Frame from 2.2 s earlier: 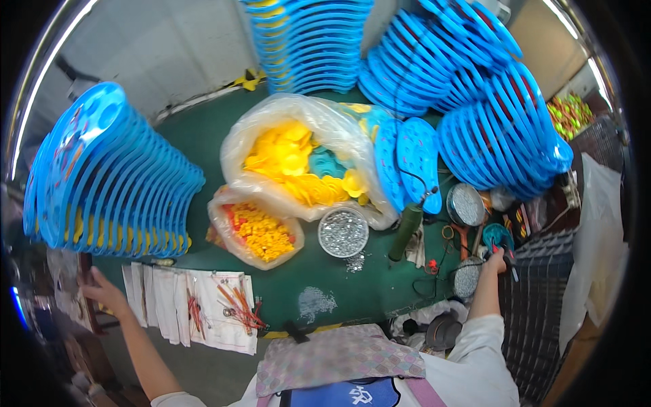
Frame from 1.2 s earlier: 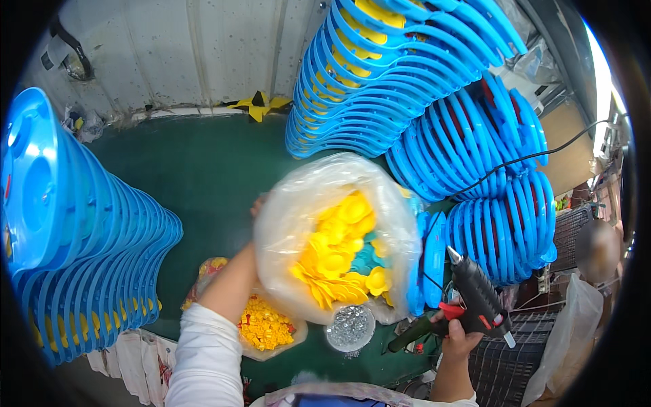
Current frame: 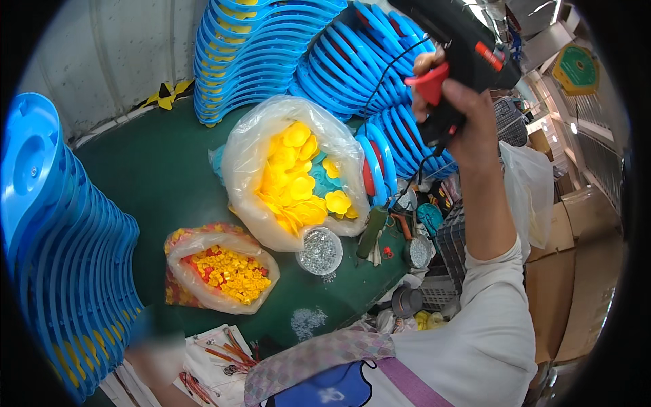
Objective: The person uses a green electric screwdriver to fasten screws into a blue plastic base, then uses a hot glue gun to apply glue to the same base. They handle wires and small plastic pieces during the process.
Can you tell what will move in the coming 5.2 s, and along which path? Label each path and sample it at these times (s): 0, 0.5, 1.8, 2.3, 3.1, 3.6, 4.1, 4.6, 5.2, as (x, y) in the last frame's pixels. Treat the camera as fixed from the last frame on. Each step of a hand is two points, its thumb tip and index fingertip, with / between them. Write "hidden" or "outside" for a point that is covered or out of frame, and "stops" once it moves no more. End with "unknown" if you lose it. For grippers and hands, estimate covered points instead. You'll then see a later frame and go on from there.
black hot glue gun with red trigger: (463, 51) outside outside outside (223, 17) outside outside outside (162, 17)
stack of blue plastic bases: (71, 265) (120, 207) (131, 167) stops
blue plastic base with wires: (25, 163) (83, 116) (94, 118) (106, 99) (56, 110) (47, 124) (34, 147) (15, 194) (15, 194)
blue plastic base with wires: hidden hidden hidden hidden (77, 136) (77, 136) (75, 127) (46, 295) (73, 284)
left hand: (119, 335)/(120, 326) (147, 289)/(140, 281) unknown
right hand: (447, 82)/(420, 60) (219, 14)/outside outside outside outside/(218, 35) outside/(177, 11) outside/(285, 2) outside/(302, 6) (162, 8)/(176, 32)

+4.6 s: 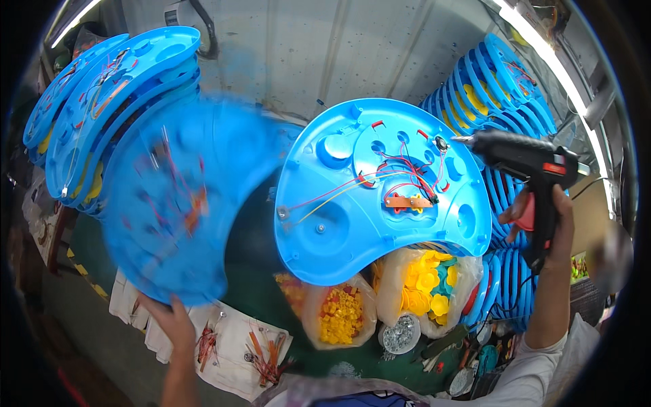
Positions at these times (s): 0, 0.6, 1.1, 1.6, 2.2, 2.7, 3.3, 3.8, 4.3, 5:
black hot glue gun with red trigger: (531, 163) (455, 130) (488, 159) (502, 176) (434, 145) (474, 166) (461, 173) (413, 158) (455, 165) (446, 174)
blue plastic base with wires: (178, 198) (259, 231) stops
blue plastic base with wires: (376, 185) (376, 185) (396, 184) (270, 108) (298, 126) (298, 126) (298, 126) hidden hidden hidden
blue plastic base with wires: hidden hidden hidden (368, 190) (368, 190) (373, 188) (264, 111) (274, 143) (286, 140) (286, 140)
blue plastic base with wires: hidden hidden hidden hidden hidden hidden (355, 191) (355, 191) (373, 189) (208, 228)
left hand: (170, 291)/(138, 278) (198, 244)/(199, 238) (275, 190)/(264, 133) (218, 140)/(212, 113) (252, 166)/(252, 150) (274, 206)/(266, 158) (224, 146)/(215, 129) (238, 159)/(232, 149) (298, 170)/(297, 152) (180, 299)/(158, 282)
right hand: (562, 177)/(521, 179) (468, 136)/(450, 140) (500, 174)/(484, 174) (529, 197)/(489, 182) (447, 150)/(431, 153) (480, 182)/(470, 176) (481, 189)/(450, 179) (422, 171)/(410, 171) (458, 177)/(448, 179) (471, 185)/(438, 179)

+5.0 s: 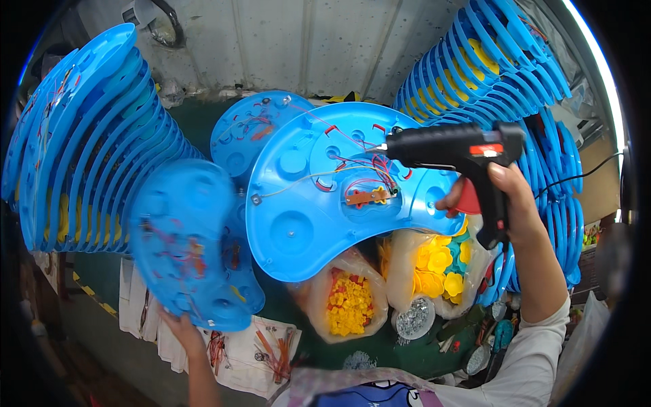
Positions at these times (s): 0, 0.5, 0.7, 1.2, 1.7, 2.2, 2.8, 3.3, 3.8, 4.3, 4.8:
black hot glue gun with red trigger: (463, 151) (399, 137) (408, 127) (451, 150) (465, 135) (401, 153) (420, 141) (450, 157) (387, 155) (395, 142) (422, 165)
blue plastic base with wires: (183, 244) (252, 230) (252, 230) (252, 230) (252, 230) (252, 230) (252, 230) (252, 230) (252, 230) hidden hidden
blue plastic base with wires: (344, 183) (344, 183) (344, 183) (353, 183) (261, 70) (259, 120) stops
blue plastic base with wires: hidden hidden hidden hidden (345, 184) (345, 184) (349, 189) (359, 178) (188, 249) (227, 229) (227, 229)
left hand: (181, 309)/(156, 293) (202, 298)/(178, 283) (200, 275)/(185, 254) (252, 225)/(241, 186) (188, 135)/(174, 108) (214, 153)/(200, 137) (275, 162)/(279, 150) (250, 170)/(252, 150) (167, 305)/(160, 296) (177, 290)/(162, 278) (254, 229)/(244, 210)
right hand: (496, 167)/(451, 156) (409, 148)/(401, 154) (416, 139)/(409, 148) (453, 166)/(443, 156) (481, 163)/(450, 141) (406, 174)/(399, 169) (423, 164)/(420, 158) (454, 184)/(440, 163) (393, 173)/(384, 170) (395, 160)/(392, 163) (423, 186)/(415, 166)

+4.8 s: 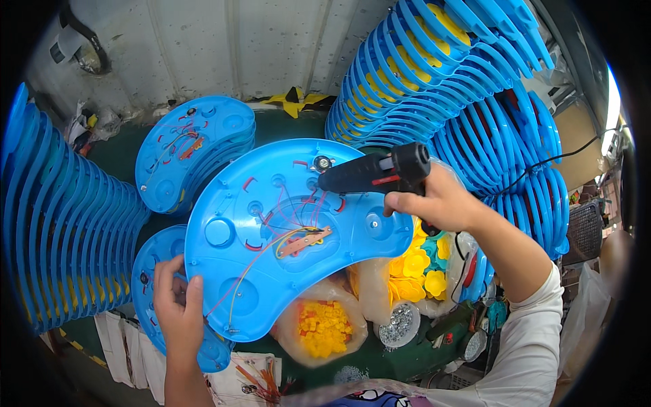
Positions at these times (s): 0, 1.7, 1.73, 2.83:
black hot glue gun with red trigger: (381, 173) (324, 167) (323, 168) (393, 184)
blue plastic base with wires: (287, 226) (183, 139) stops
blue plastic base with wires: hidden (280, 230) (282, 229) (146, 279)
left hand: (196, 278)/(183, 255) (210, 266)/(199, 242) (211, 266)/(199, 242) (142, 353)/(127, 337)
right hand: (384, 202)/(373, 173) (330, 181)/(331, 178) (329, 186)/(331, 181) (420, 198)/(383, 187)

